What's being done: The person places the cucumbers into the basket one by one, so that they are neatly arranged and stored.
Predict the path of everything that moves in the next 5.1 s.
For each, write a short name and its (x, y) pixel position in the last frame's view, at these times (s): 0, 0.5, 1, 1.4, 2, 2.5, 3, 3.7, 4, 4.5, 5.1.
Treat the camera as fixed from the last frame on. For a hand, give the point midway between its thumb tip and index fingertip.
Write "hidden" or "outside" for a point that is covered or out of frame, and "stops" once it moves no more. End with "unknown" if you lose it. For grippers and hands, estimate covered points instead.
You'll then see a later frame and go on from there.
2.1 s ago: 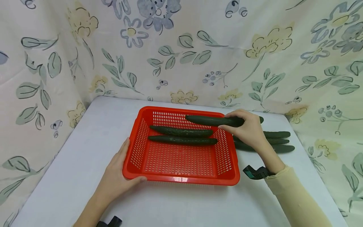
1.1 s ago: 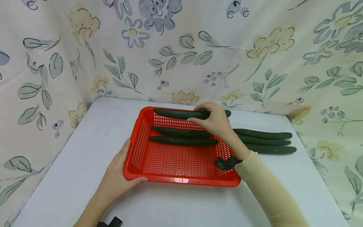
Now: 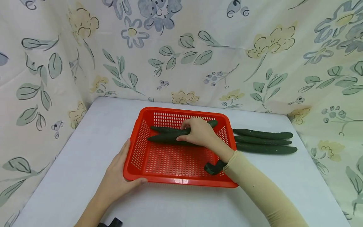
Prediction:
dark green cucumber: (182, 134) (182, 142) (182, 147) stops
right hand: (178, 136) (177, 144) (179, 149) (180, 152) (180, 151) (182, 149) (185, 142) (212, 128) (230, 128) (247, 136) (254, 141)

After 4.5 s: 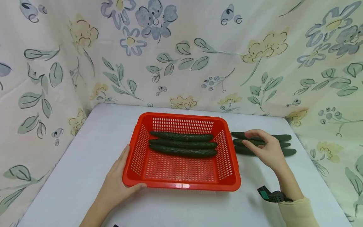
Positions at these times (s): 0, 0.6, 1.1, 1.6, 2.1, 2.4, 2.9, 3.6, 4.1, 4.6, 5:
right hand: (245, 139) (251, 143) (258, 143) (264, 148) (263, 154) (263, 154) (264, 154) (264, 154) (264, 153) (268, 150) (268, 148)

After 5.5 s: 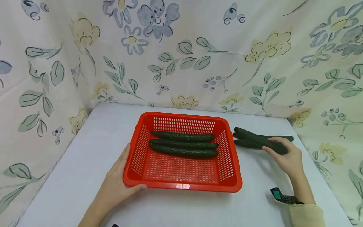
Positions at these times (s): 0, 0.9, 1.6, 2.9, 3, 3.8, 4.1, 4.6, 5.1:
dark green cucumber: (265, 142) (250, 128) (226, 119) (185, 128) (185, 129) (184, 148) (183, 153) (184, 156) (183, 157)
right hand: (267, 144) (252, 130) (225, 120) (180, 129) (180, 131) (177, 150) (178, 155) (177, 159) (178, 161)

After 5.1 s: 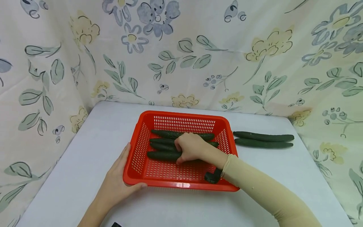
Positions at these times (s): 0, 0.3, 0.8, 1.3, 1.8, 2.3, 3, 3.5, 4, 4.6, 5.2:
right hand: (178, 159) (181, 161) (187, 162) (186, 161) (182, 158) (189, 141) (227, 134) (238, 139) (246, 137) (266, 138) (263, 144)

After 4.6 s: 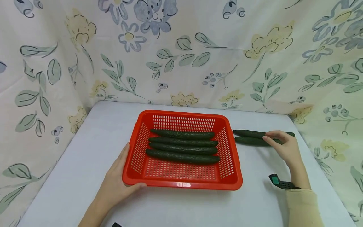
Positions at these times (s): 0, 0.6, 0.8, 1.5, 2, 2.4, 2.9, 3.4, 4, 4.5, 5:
dark green cucumber: (264, 142) (264, 142) (264, 143) (266, 145) (266, 145) (266, 146) (268, 138) (268, 133) (261, 130) (248, 124) (231, 119)
right hand: (266, 136) (263, 142) (261, 145) (263, 146) (262, 145) (262, 145) (266, 139) (267, 133) (259, 131) (246, 125) (227, 120)

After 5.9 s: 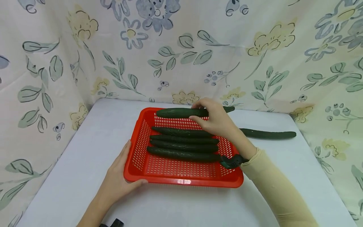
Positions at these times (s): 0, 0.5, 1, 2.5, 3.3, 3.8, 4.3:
dark green cucumber: (195, 113) (186, 120) (182, 134) (183, 162) (183, 165) stops
right hand: (191, 114) (180, 124) (175, 138) (175, 165) (175, 161) (181, 143) (208, 134)

